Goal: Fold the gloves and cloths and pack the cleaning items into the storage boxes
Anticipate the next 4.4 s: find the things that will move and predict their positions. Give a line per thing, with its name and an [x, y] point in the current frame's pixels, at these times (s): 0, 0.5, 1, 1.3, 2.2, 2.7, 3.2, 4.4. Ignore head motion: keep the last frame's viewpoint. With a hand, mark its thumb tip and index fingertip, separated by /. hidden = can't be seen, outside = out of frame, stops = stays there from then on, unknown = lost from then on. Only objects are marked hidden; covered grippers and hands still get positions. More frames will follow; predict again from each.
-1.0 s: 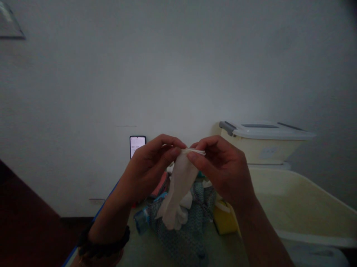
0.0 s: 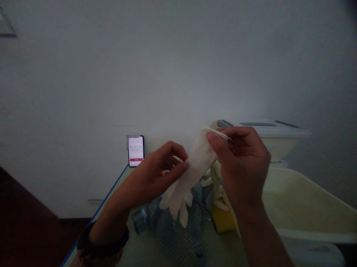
white rubber glove: [191, 174] [200, 169] [212, 163] [212, 164] [193, 179] [193, 174] [200, 172] [195, 170]
left hand: [190, 168]/[187, 163] [194, 187]/[184, 190] [188, 181]/[183, 189] [189, 194]/[184, 188] [188, 203]/[198, 173] [186, 191]/[187, 198] [190, 184]/[185, 170] [184, 204]/[187, 188]
right hand: [210, 134]/[221, 137] [223, 129]/[234, 132] [249, 121]/[264, 126] [245, 121]/[260, 127] [193, 143]/[203, 144] [208, 136]/[218, 138] [213, 132]/[223, 135] [228, 126]/[240, 132]

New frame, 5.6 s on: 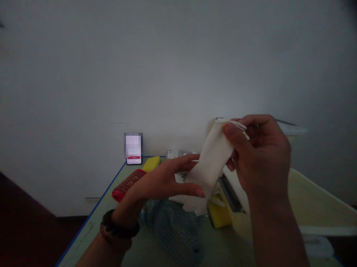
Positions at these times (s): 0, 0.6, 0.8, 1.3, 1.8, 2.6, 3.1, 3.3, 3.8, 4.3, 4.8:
white rubber glove: [208, 168] [201, 177] [197, 176] [167, 155] [169, 163] [181, 166] [173, 163] [176, 166] [174, 162] [172, 159] [173, 163]
left hand: [204, 197]/[208, 159] [208, 203]/[206, 193] [203, 192]/[197, 194] [167, 152]/[174, 147] [168, 157]/[176, 149] [175, 154]/[179, 151] [169, 150]/[174, 151] [169, 156]/[174, 155] [169, 152]/[171, 149] [169, 149]/[168, 144] [169, 155]/[170, 148]
right hand: [227, 125]/[239, 130] [206, 141]/[220, 137] [208, 137]/[222, 130] [188, 161]/[187, 154] [178, 162]/[179, 154] [183, 147]/[180, 146] [180, 152]/[177, 153] [182, 149]/[175, 151] [183, 149]/[174, 150] [182, 150]/[176, 152] [180, 151]/[177, 150]

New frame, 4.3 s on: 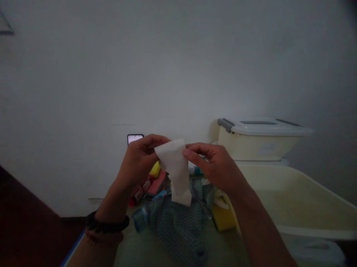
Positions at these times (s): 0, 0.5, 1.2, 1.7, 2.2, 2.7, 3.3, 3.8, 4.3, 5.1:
white rubber glove: [175, 160] [175, 164] [177, 166] [170, 169] [174, 170] [173, 164] [165, 164] [167, 168] [177, 172] [174, 165]
left hand: [171, 150]/[170, 146] [172, 156]/[173, 149] [175, 154]/[178, 151] [173, 147]/[173, 148] [179, 152]/[174, 149] [173, 148]/[171, 146] [167, 145]/[163, 144] [171, 150]/[167, 147] [180, 161]/[176, 147] [174, 159]/[172, 154]
right hand: [184, 152]/[178, 153] [182, 152]/[179, 151] [181, 151]/[179, 150] [176, 156]/[179, 151] [175, 165]/[179, 151] [175, 173]/[177, 177] [178, 167]/[175, 169] [182, 182]/[177, 164] [179, 160]/[177, 158] [184, 159]/[181, 153]

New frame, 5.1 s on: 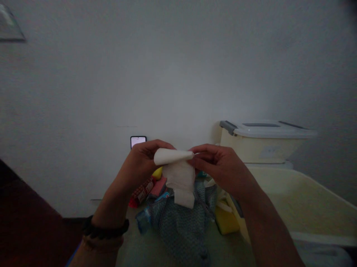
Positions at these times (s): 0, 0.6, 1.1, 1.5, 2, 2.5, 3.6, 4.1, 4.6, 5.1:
white rubber glove: [177, 166] [182, 169] [185, 165] [182, 162] [178, 160] [181, 157] [236, 166] [253, 169] [304, 164] [219, 193]
open cream storage box: [298, 209] [298, 209] [298, 209] [298, 209] [298, 209] [298, 209] [298, 209] [298, 209] [295, 189] [223, 192]
left hand: [177, 160]/[176, 155] [178, 164]/[180, 162] [174, 166]/[180, 143] [177, 157]/[186, 149] [178, 162]/[181, 162] [180, 160]/[185, 151] [230, 163]/[224, 161] [243, 173]/[231, 166] [231, 168]/[228, 159] [184, 169]/[183, 157]
right hand: [188, 160]/[184, 155] [192, 156]/[187, 152] [193, 153]/[191, 149] [197, 153]/[186, 153] [195, 150]/[184, 141] [188, 156]/[179, 152] [243, 162]/[227, 155] [264, 161]/[252, 161] [311, 157]/[287, 157] [223, 187]/[219, 189]

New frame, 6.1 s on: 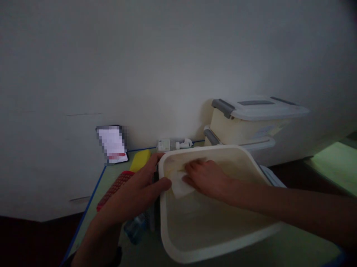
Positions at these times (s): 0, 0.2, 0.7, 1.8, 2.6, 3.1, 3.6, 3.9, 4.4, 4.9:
white rubber glove: [181, 183] [182, 185] [179, 188] [178, 190] [180, 191] [179, 196] [179, 194] [182, 189] [208, 186] [208, 186]
open cream storage box: [216, 204] [218, 206] [219, 205] [219, 205] [219, 205] [220, 204] [220, 204] [217, 204] [225, 192] [250, 180]
left hand: [170, 179]/[174, 159] [171, 179]/[175, 159] [170, 179]/[175, 156] [170, 178]/[174, 159] [170, 179]/[175, 159] [170, 179]/[176, 159] [171, 179]/[175, 160] [171, 179]/[174, 161] [190, 171]/[183, 156] [241, 160]/[224, 148]
right hand: [185, 180]/[184, 178] [188, 177]/[183, 174] [185, 185]/[176, 176] [184, 191]/[176, 188] [180, 180]/[176, 180] [178, 183]/[173, 182] [185, 190]/[177, 183] [194, 190]/[186, 187] [239, 177]/[228, 172] [276, 174]/[268, 176]

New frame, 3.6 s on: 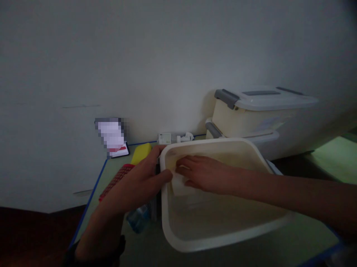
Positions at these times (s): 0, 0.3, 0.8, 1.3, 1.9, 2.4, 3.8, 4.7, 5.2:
white rubber glove: [180, 185] [182, 181] [209, 177] [209, 177] hidden hidden hidden hidden hidden
white rubber glove: hidden hidden hidden [193, 177] [193, 177] [176, 173] [174, 165] [167, 171] [173, 165]
open cream storage box: [221, 195] [217, 195] [223, 184] [248, 173] [268, 173] stops
left hand: [171, 171]/[175, 152] [171, 170]/[175, 153] [191, 162]/[184, 148] [244, 152]/[226, 140] [183, 171]/[182, 170] [156, 188]/[160, 184] [160, 165]/[166, 153] [168, 160]/[157, 137] [167, 159]/[167, 154]
right hand: [186, 182]/[178, 175] [195, 182]/[186, 179] [241, 168]/[230, 164] [278, 166]/[270, 167] [236, 171]/[230, 176] [180, 181]/[175, 176] [182, 132]/[176, 131] [178, 157]/[173, 159] [183, 154]/[175, 155]

